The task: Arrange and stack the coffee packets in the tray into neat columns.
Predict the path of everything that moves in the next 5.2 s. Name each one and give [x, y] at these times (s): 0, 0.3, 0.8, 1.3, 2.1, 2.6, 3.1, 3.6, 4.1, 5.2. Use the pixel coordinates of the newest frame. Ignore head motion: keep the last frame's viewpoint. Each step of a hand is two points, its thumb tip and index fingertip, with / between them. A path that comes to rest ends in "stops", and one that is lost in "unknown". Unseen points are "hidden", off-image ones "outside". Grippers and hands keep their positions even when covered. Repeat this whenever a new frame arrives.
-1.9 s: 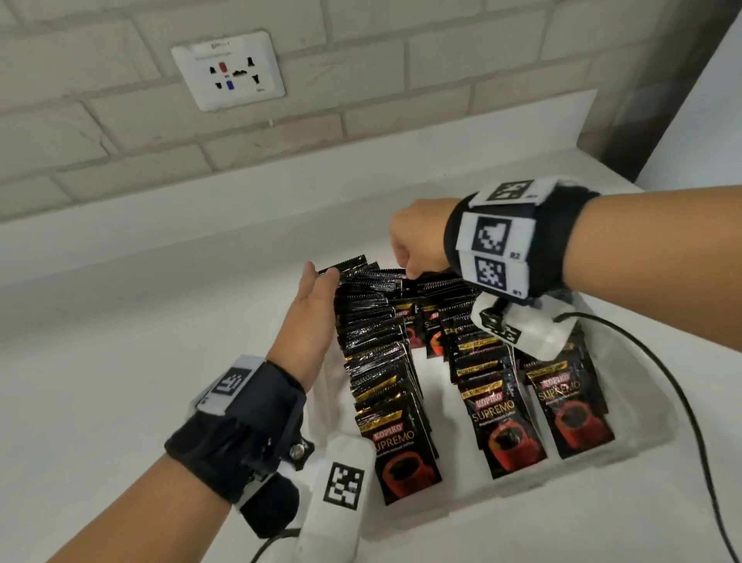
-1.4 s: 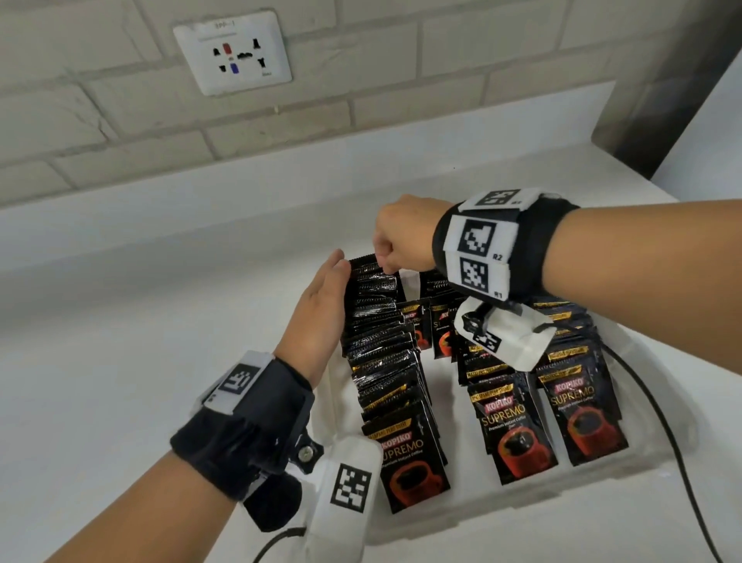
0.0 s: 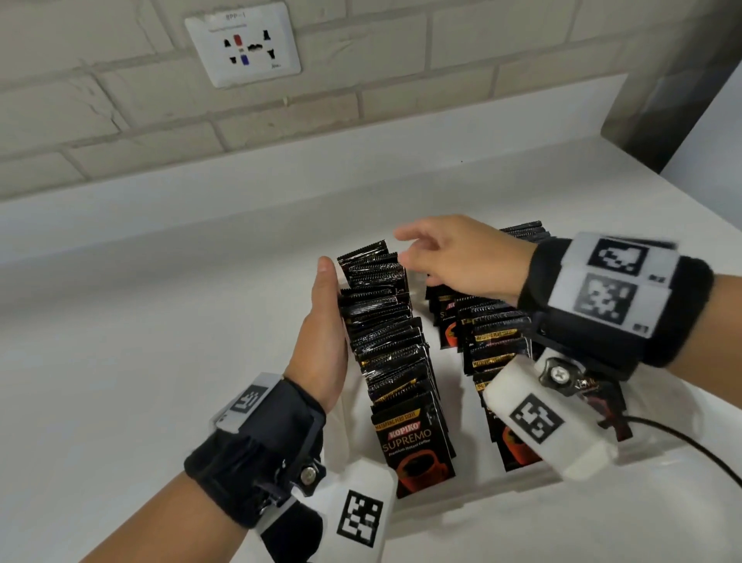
column of black coffee packets: [391, 354] [392, 352] [395, 355] [398, 362] [405, 274] stops
column of black coffee packets: [487, 342] [487, 342] [487, 342] [487, 342] [487, 342] [516, 328] [509, 320] [509, 341] [510, 345] [495, 345]
left hand: [340, 258]/[389, 278] [351, 249]/[409, 307] [336, 249]/[392, 263] [363, 341]/[402, 342] [447, 207]/[420, 253] [446, 199]/[428, 232] [457, 197]/[469, 233] [455, 206]/[432, 244] [481, 245]/[463, 267] [487, 253]/[533, 278]
right hand: [395, 255]/[388, 233] [370, 233]/[397, 240] [377, 209]/[394, 226] [427, 327]/[427, 308] [563, 189]/[527, 212] [488, 184]/[484, 210] [477, 188]/[470, 219] [531, 192]/[505, 228] [539, 234]/[511, 243] [500, 253]/[468, 269]

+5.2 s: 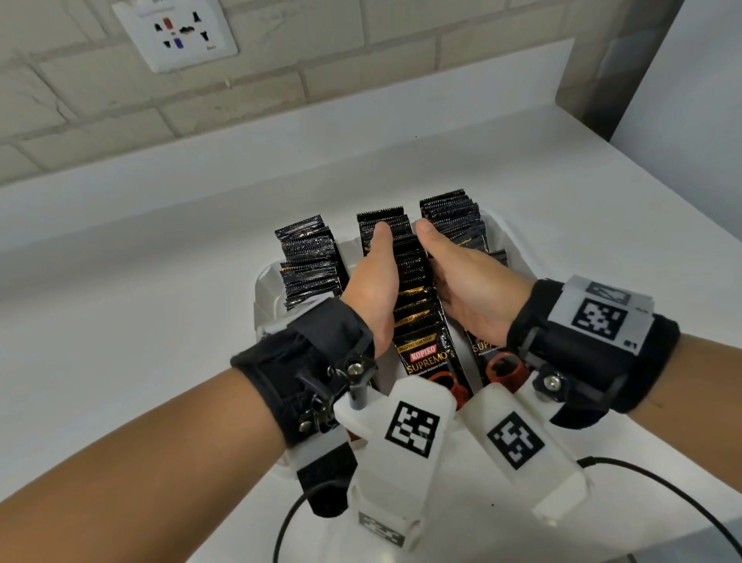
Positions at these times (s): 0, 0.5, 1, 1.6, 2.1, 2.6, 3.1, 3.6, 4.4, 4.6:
column of black coffee packets: [315, 284] [315, 284] [315, 284] [319, 326] [320, 326] [313, 309] [313, 309] [313, 309] [324, 322] [326, 323]
black Kopiko Supremo coffee packet: hidden hidden hidden hidden hidden [402, 378] [427, 357] [438, 373] [445, 370] [445, 370]
black Kopiko Supremo coffee packet: hidden hidden hidden hidden hidden [340, 393] [370, 386] [340, 405] stops
left hand: [395, 220]/[438, 242] [361, 258]/[382, 236] [318, 402]/[317, 354] [328, 444]/[322, 413] [333, 414]/[335, 400] [375, 375]/[351, 343] [353, 356]/[346, 342] [320, 381]/[299, 376] [260, 192]/[280, 198] [279, 196]/[302, 195]
right hand: [406, 220]/[394, 239] [426, 364]/[436, 391] [370, 356]/[357, 347] [364, 357]/[348, 340] [365, 361]/[345, 331] [388, 356]/[384, 343] [412, 333]/[398, 330] [417, 344]/[412, 328] [283, 178]/[311, 209] [284, 188]/[296, 221]

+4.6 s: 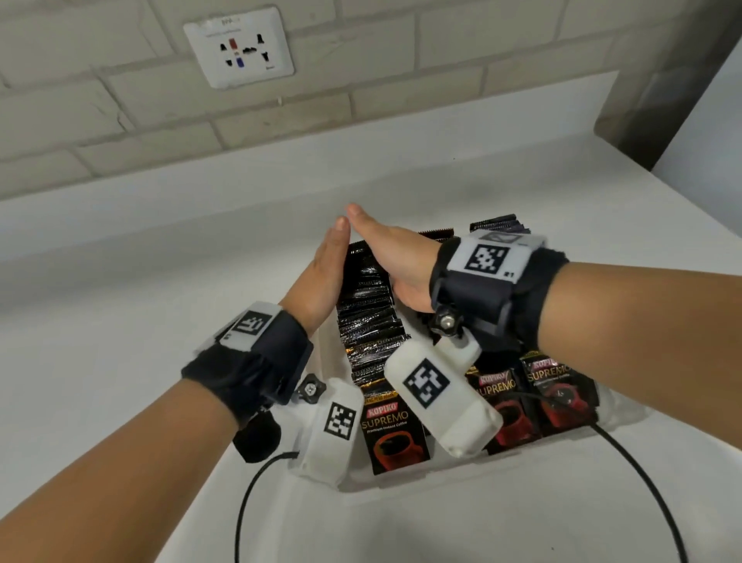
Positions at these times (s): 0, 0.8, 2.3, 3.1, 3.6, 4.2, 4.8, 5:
column of black coffee packets: [539, 331] [539, 331] [539, 331] [571, 315] [567, 311] [553, 311] [542, 311] [541, 313]
left hand: [342, 214]/[356, 213] [318, 223]/[387, 254] [352, 363]/[356, 309] [599, 380]/[617, 375] [597, 376]/[628, 362] [590, 298]/[550, 283] [536, 259]/[485, 257] [526, 244]/[478, 248]
right hand: [346, 206]/[346, 238] [358, 201]/[369, 230] [625, 351]/[612, 319] [609, 346]/[569, 326] [584, 295]/[539, 311] [567, 264]/[515, 281] [562, 243]/[515, 263] [557, 229]/[508, 248]

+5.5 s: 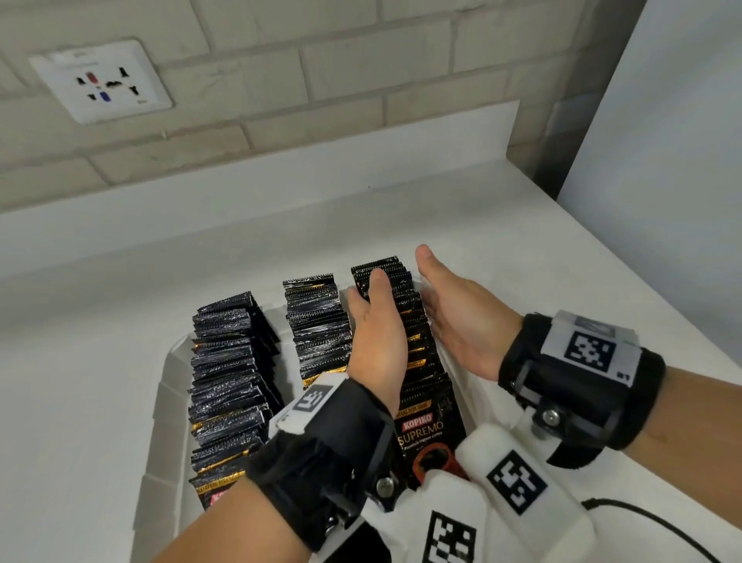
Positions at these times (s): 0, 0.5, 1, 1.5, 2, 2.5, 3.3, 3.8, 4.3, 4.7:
column of black coffee packets: [323, 360] [323, 360] [323, 360] [323, 360] [331, 384] [331, 385] [330, 384] [331, 388] [327, 393] [322, 399]
left hand: [384, 258]/[373, 266] [377, 252]/[374, 271] [376, 233]/[377, 260] [370, 441]/[356, 447] [372, 448]/[323, 427] [345, 442]/[316, 422] [332, 441]/[318, 430] [328, 446]/[316, 445] [324, 443]/[309, 451] [269, 287]/[273, 291]
right hand: [413, 248]/[397, 261] [414, 248]/[389, 274] [425, 235]/[417, 255] [396, 416]/[367, 389] [353, 433]/[355, 433] [350, 424]/[340, 411] [355, 393]/[348, 412] [355, 390]/[362, 410] [359, 376]/[361, 401] [316, 278]/[335, 261]

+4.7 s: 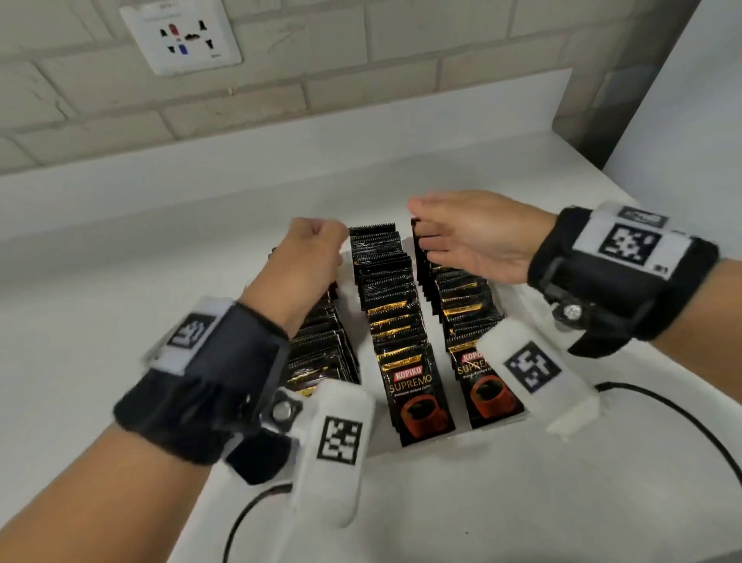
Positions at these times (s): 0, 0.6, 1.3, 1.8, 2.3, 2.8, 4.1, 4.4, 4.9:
black Kopiko Supremo coffee packet: [309, 408] [309, 408] [309, 408] [309, 408] [309, 408] [309, 408] [309, 408] [309, 408] [315, 426]
left hand: [355, 220]/[353, 227] [364, 208]/[355, 234] [498, 286]/[470, 297] [492, 267]/[452, 286] [480, 217]/[442, 249] [468, 210]/[441, 241] [422, 244]/[414, 188] [283, 376]/[275, 344] [311, 444]/[317, 340]
right hand: [399, 214]/[404, 206] [385, 194]/[390, 216] [528, 268]/[499, 290] [500, 259]/[476, 285] [486, 220]/[464, 245] [477, 213]/[448, 234] [517, 338]/[489, 335] [518, 411]/[492, 413] [495, 430]/[472, 425]

